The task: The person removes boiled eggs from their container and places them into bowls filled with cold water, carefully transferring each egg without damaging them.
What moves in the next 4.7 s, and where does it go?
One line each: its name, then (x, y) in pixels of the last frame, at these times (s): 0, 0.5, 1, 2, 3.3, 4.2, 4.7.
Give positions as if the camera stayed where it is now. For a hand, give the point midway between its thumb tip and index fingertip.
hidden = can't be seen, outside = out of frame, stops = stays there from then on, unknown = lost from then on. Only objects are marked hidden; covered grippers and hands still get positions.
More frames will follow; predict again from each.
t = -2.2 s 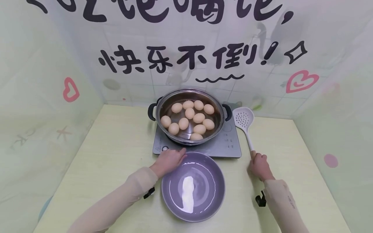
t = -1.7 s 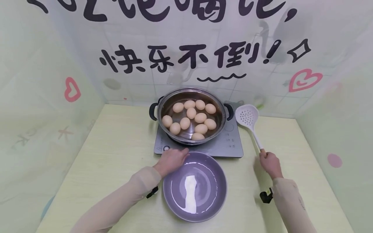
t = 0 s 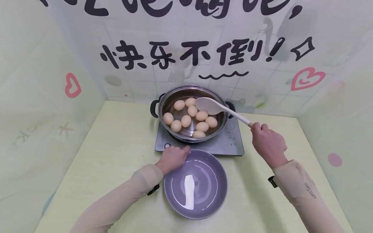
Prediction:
white slotted spoon with wooden handle: (225, 109) (213, 116) (209, 121) (209, 122) (222, 131) (232, 175) (228, 186)
light brown egg: (202, 116) (193, 121) (190, 127) (183, 129) (200, 130) (208, 176) (203, 191)
light brown egg: (186, 121) (185, 129) (180, 131) hidden hidden (196, 117) (196, 117)
right hand: (250, 129) (241, 133) (236, 137) (235, 136) (258, 151) (275, 203) (263, 209)

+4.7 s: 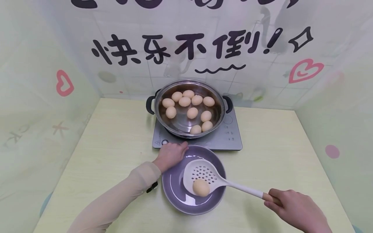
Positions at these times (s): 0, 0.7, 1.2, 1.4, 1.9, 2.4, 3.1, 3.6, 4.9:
white slotted spoon with wooden handle: (226, 183) (224, 181) (225, 176) (226, 176) (226, 157) (218, 120) (214, 121) (212, 126) (206, 128)
light brown egg: (201, 188) (195, 198) (191, 198) stops
light brown egg: (196, 129) (196, 129) (196, 129) (196, 129) (196, 129) (196, 129) (196, 129) (193, 130) (182, 127)
right hand: (261, 205) (258, 199) (258, 192) (260, 192) (263, 185) (252, 148) (242, 139) (240, 142) (235, 148)

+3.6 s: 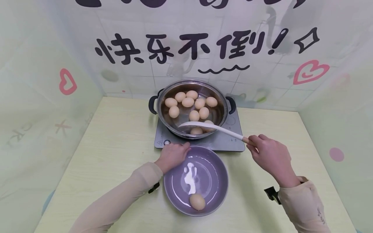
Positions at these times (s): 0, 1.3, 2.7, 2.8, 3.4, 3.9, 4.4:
white slotted spoon with wooden handle: (215, 127) (209, 129) (226, 144) (229, 147) (240, 167) (243, 175) (241, 176)
light brown egg: (196, 131) (184, 128) (204, 127) (206, 131) (215, 151) (212, 180) (191, 185)
right hand: (243, 144) (238, 150) (262, 170) (266, 174) (279, 194) stops

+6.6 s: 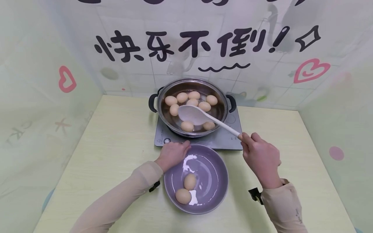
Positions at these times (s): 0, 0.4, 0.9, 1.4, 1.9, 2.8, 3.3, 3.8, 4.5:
white slotted spoon with wooden handle: (212, 118) (208, 126) (208, 126) (206, 127) (205, 126) (218, 137) (229, 151) (234, 169) (231, 183)
light brown egg: (187, 126) (184, 128) (184, 128) (181, 123) (180, 122) (192, 128) (205, 138) (204, 163) (199, 186)
right hand: (238, 138) (234, 142) (234, 144) (231, 148) (233, 148) (254, 160) (267, 175) (273, 189) (268, 199)

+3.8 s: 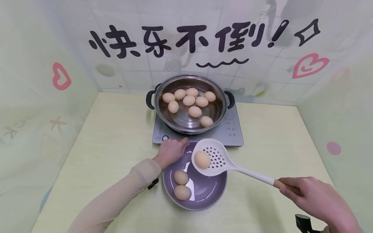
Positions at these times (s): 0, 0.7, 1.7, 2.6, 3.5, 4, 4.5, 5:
white slotted spoon with wooden handle: (233, 166) (230, 180) (228, 177) (231, 150) (218, 106) (213, 115) (205, 124) (205, 124)
light brown egg: (202, 160) (198, 183) (195, 197) stops
light brown egg: (195, 111) (195, 111) (195, 111) (195, 111) (195, 111) (195, 111) (184, 127) (183, 126)
right hand: (271, 186) (267, 195) (270, 191) (268, 173) (242, 136) (237, 138) (231, 144) (230, 145)

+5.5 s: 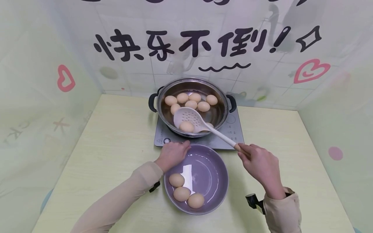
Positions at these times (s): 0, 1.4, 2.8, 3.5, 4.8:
white slotted spoon with wooden handle: (209, 128) (212, 132) (239, 165) (237, 174) (237, 172)
light brown egg: (186, 127) (189, 124) (214, 163) (213, 183) (208, 193)
right hand: (231, 148) (239, 156) (274, 185) stops

